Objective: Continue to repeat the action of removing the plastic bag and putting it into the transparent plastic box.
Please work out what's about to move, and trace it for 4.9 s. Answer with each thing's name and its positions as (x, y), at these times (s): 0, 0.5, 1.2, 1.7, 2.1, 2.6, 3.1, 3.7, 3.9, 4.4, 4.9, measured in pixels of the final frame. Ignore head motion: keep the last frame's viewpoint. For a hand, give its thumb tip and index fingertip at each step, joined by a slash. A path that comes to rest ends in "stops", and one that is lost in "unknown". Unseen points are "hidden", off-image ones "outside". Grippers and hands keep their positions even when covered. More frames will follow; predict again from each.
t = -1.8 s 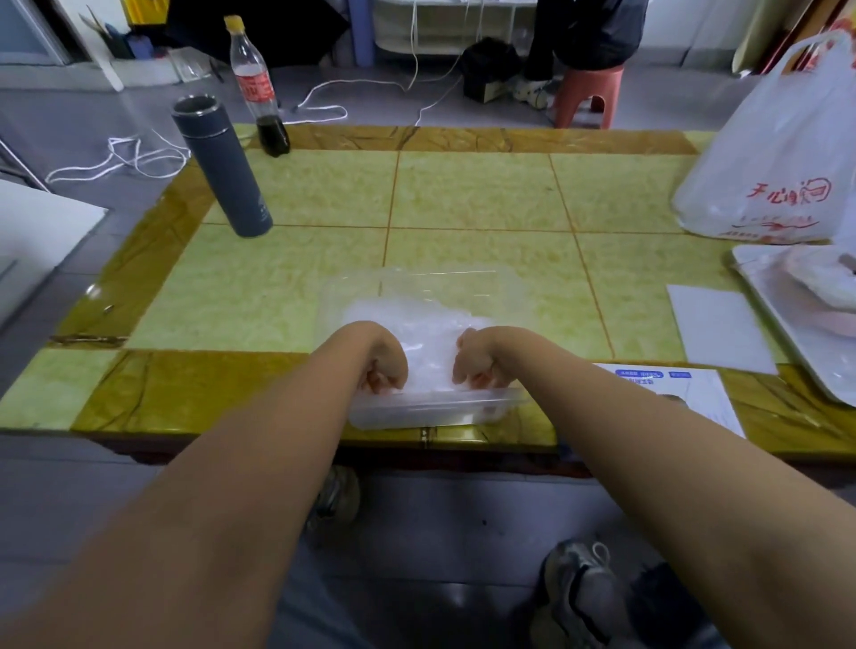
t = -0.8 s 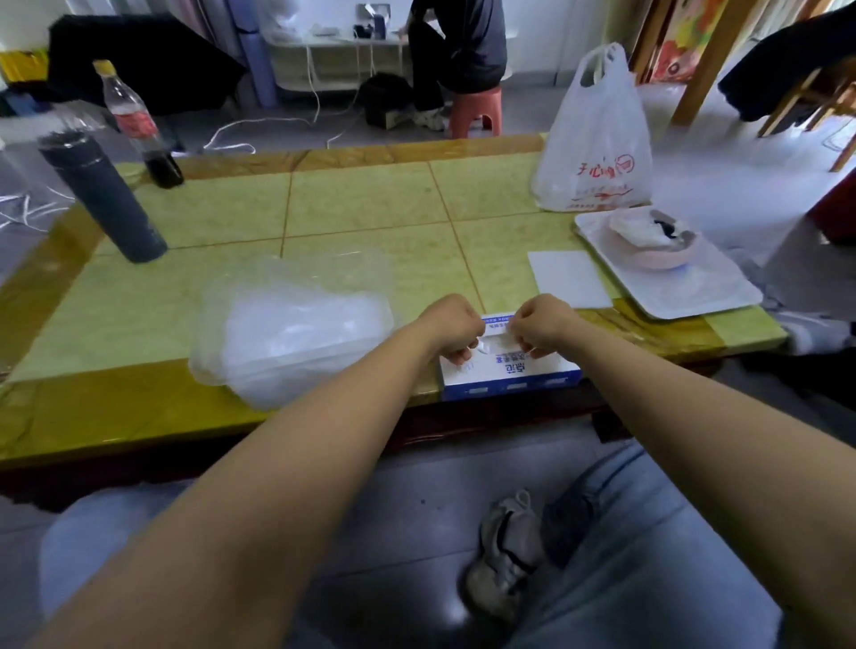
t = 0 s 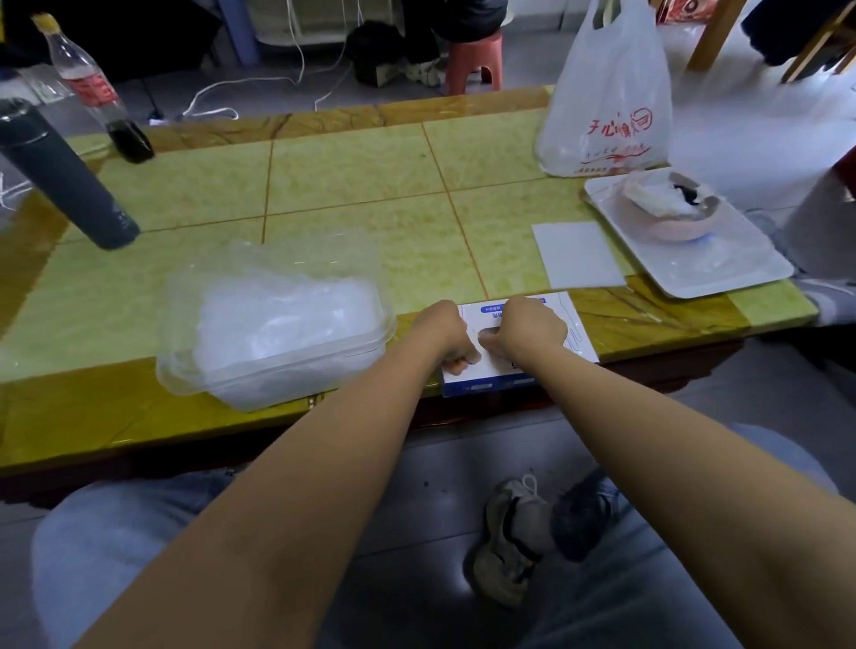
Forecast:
clear disposable plastic glove: hidden (514, 325) (486, 293) (421, 298) (298, 306) (280, 274) (287, 293) (282, 329) (306, 326) hidden hidden
left hand: (467, 362)/(462, 337) (469, 362)/(461, 340) (444, 265)/(460, 293) (399, 279)/(397, 277) (284, 292)/(288, 299) (222, 268)/(225, 270) (196, 264)/(191, 253) (274, 270)/(279, 274) (283, 324)/(269, 326) (273, 315)/(263, 323) (403, 252)/(409, 268)
right hand: (490, 331)/(508, 327) (500, 290)/(513, 300) (493, 278)/(517, 280) (453, 218)/(444, 235) (322, 267)/(342, 275) (313, 254)/(326, 254) (316, 216)/(322, 201) (319, 329)/(308, 316) (325, 328)/(325, 320) (320, 319)/(327, 321) (440, 247)/(428, 257)

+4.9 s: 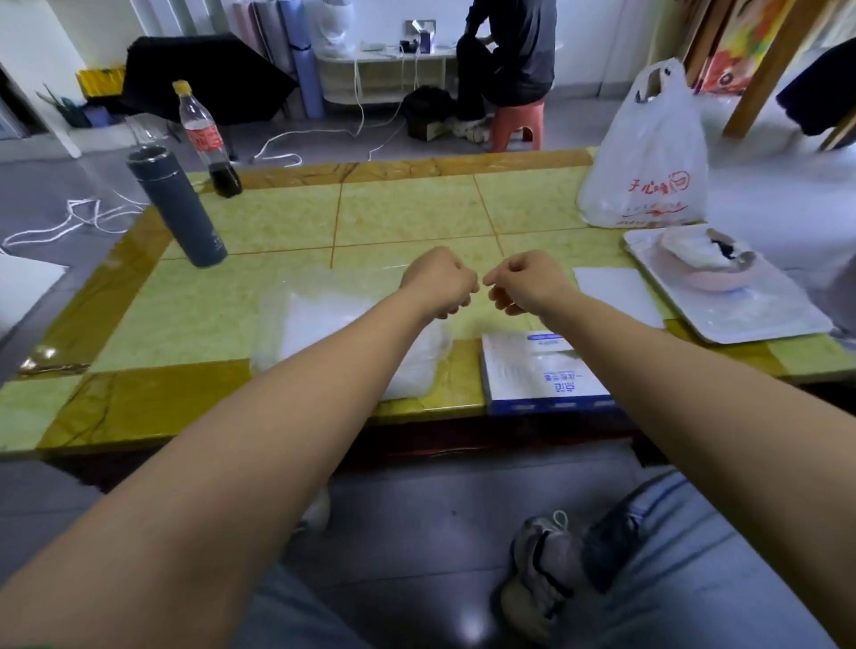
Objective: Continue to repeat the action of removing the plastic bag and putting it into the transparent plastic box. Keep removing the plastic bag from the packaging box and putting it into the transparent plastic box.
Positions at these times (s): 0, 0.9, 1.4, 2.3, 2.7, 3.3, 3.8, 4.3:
clear disposable plastic glove: hidden (545, 362) (557, 343) (482, 333) (448, 336) (388, 354) (344, 325) (362, 326)
left hand: (469, 280)/(471, 295) (530, 389)/(508, 366) (529, 389)/(508, 371) (473, 303)/(463, 314) (444, 304)/(441, 304) (379, 305)/(385, 310) (324, 298)/(327, 301) (326, 316)/(326, 305)
right hand: (499, 280)/(488, 287) (544, 347)/(563, 352) (566, 304)/(578, 319) (482, 304)/(496, 312) (450, 302)/(458, 319) (410, 295)/(414, 307) (403, 298)/(405, 236) (393, 292)/(382, 275)

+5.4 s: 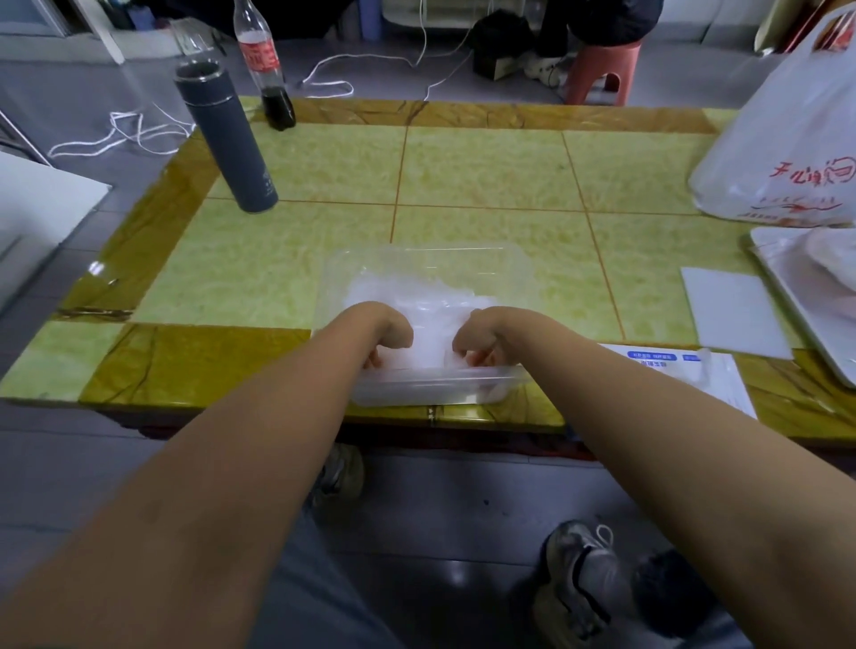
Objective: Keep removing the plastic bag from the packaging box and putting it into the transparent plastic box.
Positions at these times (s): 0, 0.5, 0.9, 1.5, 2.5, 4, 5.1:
clear disposable plastic glove: hidden hidden (690, 400) (691, 374) (577, 320) (441, 276) (430, 317)
left hand: (400, 338)/(377, 335) (478, 274)/(471, 292) (622, 382)/(626, 398) (600, 395)/(609, 402) (543, 308)/(570, 314) (396, 273)/(391, 285) (370, 253)/(366, 229)
right hand: (464, 355)/(465, 353) (528, 273)/(514, 285) (707, 342)/(732, 338) (698, 324)/(688, 339) (663, 269)/(647, 258) (484, 274)/(497, 250) (487, 292)/(487, 247)

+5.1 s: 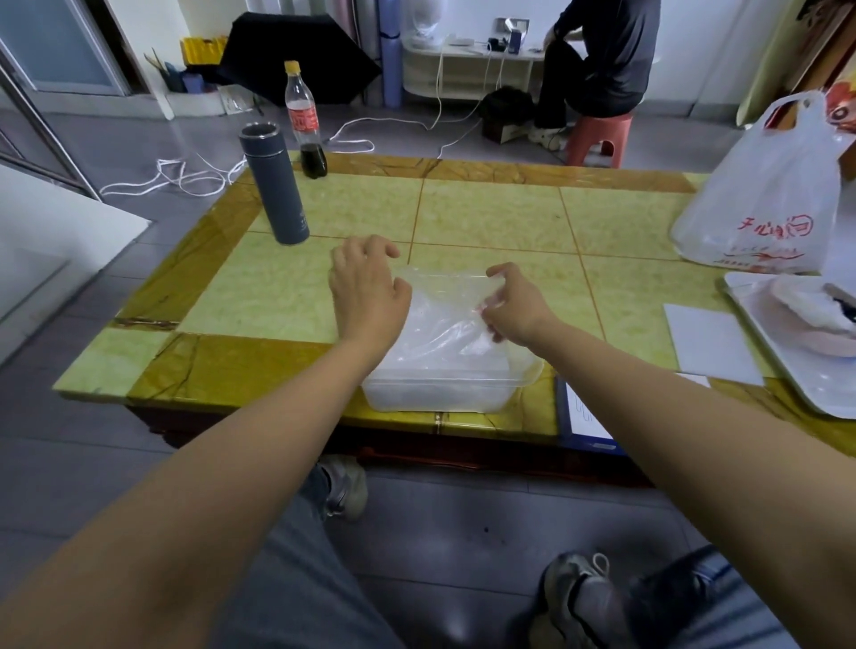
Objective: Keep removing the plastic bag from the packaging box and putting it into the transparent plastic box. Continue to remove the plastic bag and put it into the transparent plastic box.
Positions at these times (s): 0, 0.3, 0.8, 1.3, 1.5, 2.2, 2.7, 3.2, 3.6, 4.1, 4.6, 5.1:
clear disposable plastic glove: (441, 329) (441, 334) (444, 345) (441, 352) hidden hidden hidden hidden hidden hidden hidden hidden
clear disposable plastic glove: hidden hidden hidden hidden hidden hidden hidden (652, 387) (675, 368) (622, 379) (558, 396) (520, 331)
left hand: (394, 273)/(392, 254) (433, 348)/(426, 332) (433, 366)/(418, 351) (409, 342)/(395, 352) (426, 317)/(422, 333) (601, 397)/(590, 408) (589, 395)/(576, 399) (613, 420)/(581, 385) (615, 405)/(594, 401) (605, 316)/(597, 335) (565, 289)/(525, 312) (519, 287)/(511, 311)
right hand: (490, 312)/(491, 274) (478, 312)/(489, 265) (462, 363)/(465, 369) (464, 360)/(468, 363) (464, 323)/(465, 330) (657, 393)/(673, 410) (607, 397)/(639, 394) (661, 344)/(677, 357) (691, 326)/(698, 350) (648, 330)/(633, 354) (551, 344)/(550, 350) (556, 310)/(534, 312)

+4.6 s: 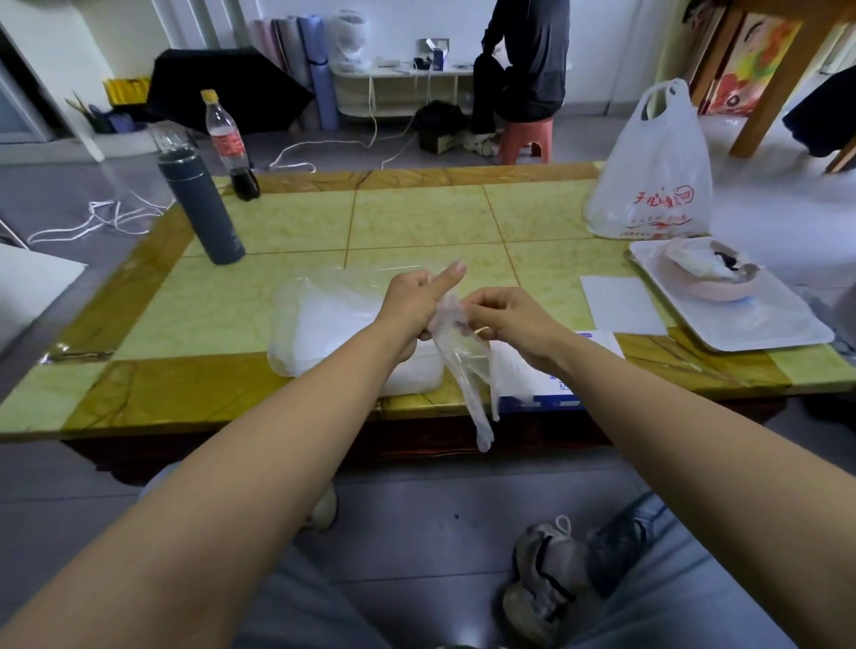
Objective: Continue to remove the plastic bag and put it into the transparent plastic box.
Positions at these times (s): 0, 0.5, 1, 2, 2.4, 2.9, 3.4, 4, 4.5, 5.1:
clear disposable plastic glove: (471, 359) (434, 308) (390, 286) (366, 319) (364, 323) (379, 347) hidden hidden hidden hidden
left hand: (463, 262)/(431, 287) (410, 260)/(424, 291) (350, 288)/(354, 291) (333, 275)/(330, 261) (373, 352)/(364, 347) (357, 327)/(335, 347) (371, 291)/(368, 309) (516, 373)/(508, 384) (514, 375)/(500, 380) (510, 290)/(528, 323)
right hand: (460, 314)/(458, 319) (464, 285)/(442, 288) (471, 250)/(437, 279) (413, 293)/(405, 298) (389, 282)/(380, 265) (402, 346)/(404, 350) (415, 271)/(404, 281) (538, 356)/(558, 363) (541, 345)/(550, 352) (567, 301)/(562, 295)

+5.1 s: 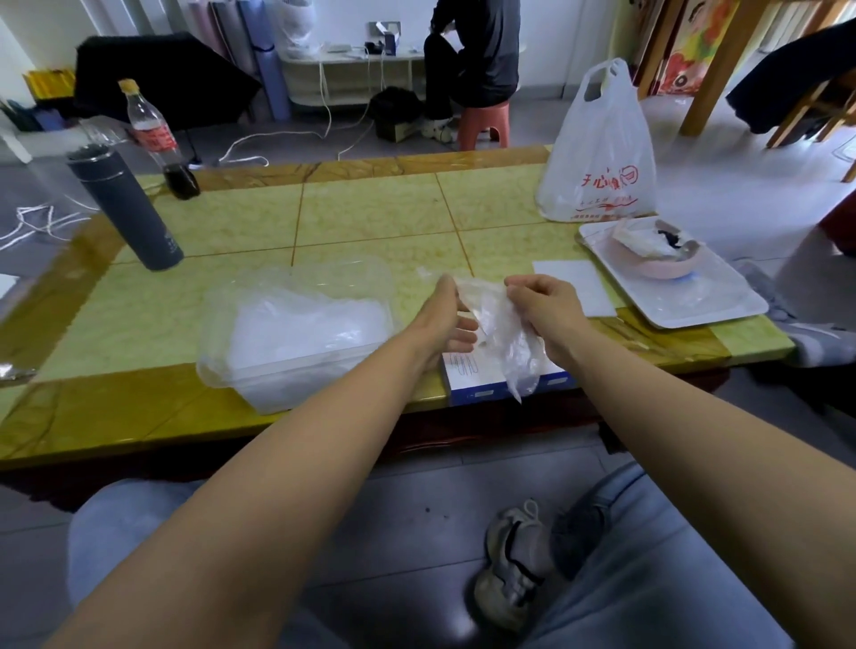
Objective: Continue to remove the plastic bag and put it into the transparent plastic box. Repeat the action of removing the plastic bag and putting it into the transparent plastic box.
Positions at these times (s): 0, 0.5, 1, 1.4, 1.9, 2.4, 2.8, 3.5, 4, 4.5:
clear disposable plastic glove: (502, 332) (427, 352) (304, 331) (298, 300) (315, 327) (319, 342) (328, 344) hidden hidden hidden
left hand: (451, 282)/(471, 314) (420, 307)/(430, 320) (312, 303)/(294, 313) (241, 287)/(252, 295) (285, 299)/(280, 302) (318, 334)/(314, 339) (296, 357)/(288, 359) (447, 295)/(440, 301) (480, 367)/(467, 361) (481, 366)/(466, 355)
right hand: (511, 290)/(506, 284) (452, 250)/(452, 256) (353, 266)/(351, 276) (337, 276)/(343, 280) (333, 301)/(325, 305) (342, 350)/(339, 347) (349, 351)/(348, 352) (479, 294)/(471, 303) (491, 353)/(500, 363) (503, 319)/(501, 312)

